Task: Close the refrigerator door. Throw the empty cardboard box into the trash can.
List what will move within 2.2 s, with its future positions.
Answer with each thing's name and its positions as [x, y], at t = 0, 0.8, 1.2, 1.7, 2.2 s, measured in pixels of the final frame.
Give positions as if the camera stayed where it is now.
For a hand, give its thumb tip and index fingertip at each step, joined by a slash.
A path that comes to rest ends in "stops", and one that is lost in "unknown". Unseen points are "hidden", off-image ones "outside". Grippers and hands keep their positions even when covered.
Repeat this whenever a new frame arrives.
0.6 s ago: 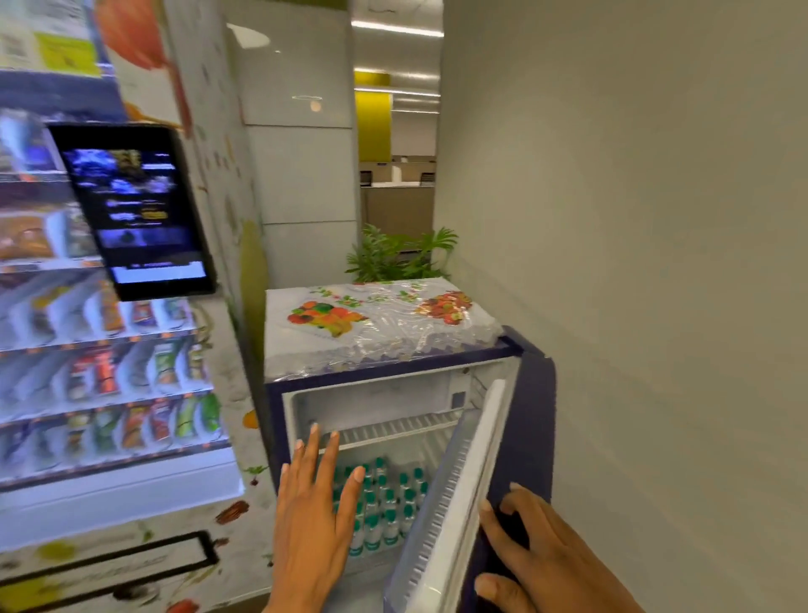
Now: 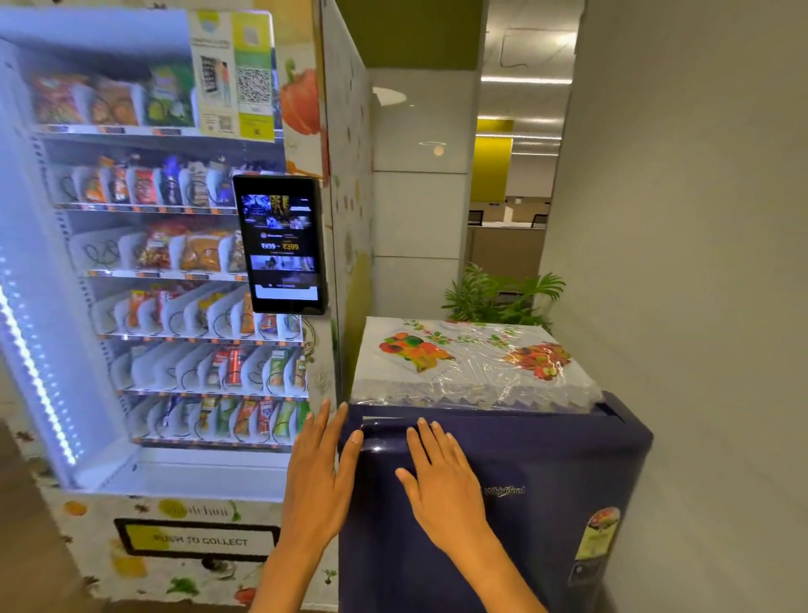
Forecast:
dark blue refrigerator door: [495, 518] [494, 535] stops
left hand: [357, 437]/[343, 402] [361, 445]/[343, 407] [297, 487]/[287, 443] [140, 608]/[153, 563] outside
right hand: [404, 475]/[419, 448] [390, 436]/[413, 394] [327, 482]/[362, 434] [187, 607]/[241, 555] outside

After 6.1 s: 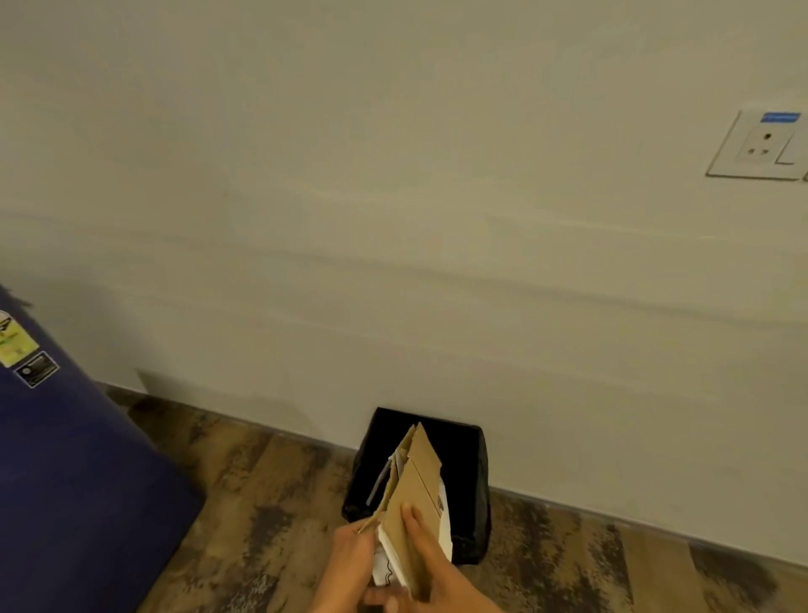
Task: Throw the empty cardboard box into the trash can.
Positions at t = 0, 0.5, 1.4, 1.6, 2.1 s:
brown cardboard box: [410, 506] [438, 432] [415, 472] [415, 486] [432, 469]
left hand: [399, 514]/[412, 529] [416, 413]/[430, 424] [405, 460]/[414, 454] [404, 476]/[414, 471] [412, 478]/[411, 449]
right hand: [379, 567]/[406, 492] [443, 467]/[440, 430] [425, 469]/[418, 457] [422, 486]/[417, 474] [429, 481]/[442, 454]

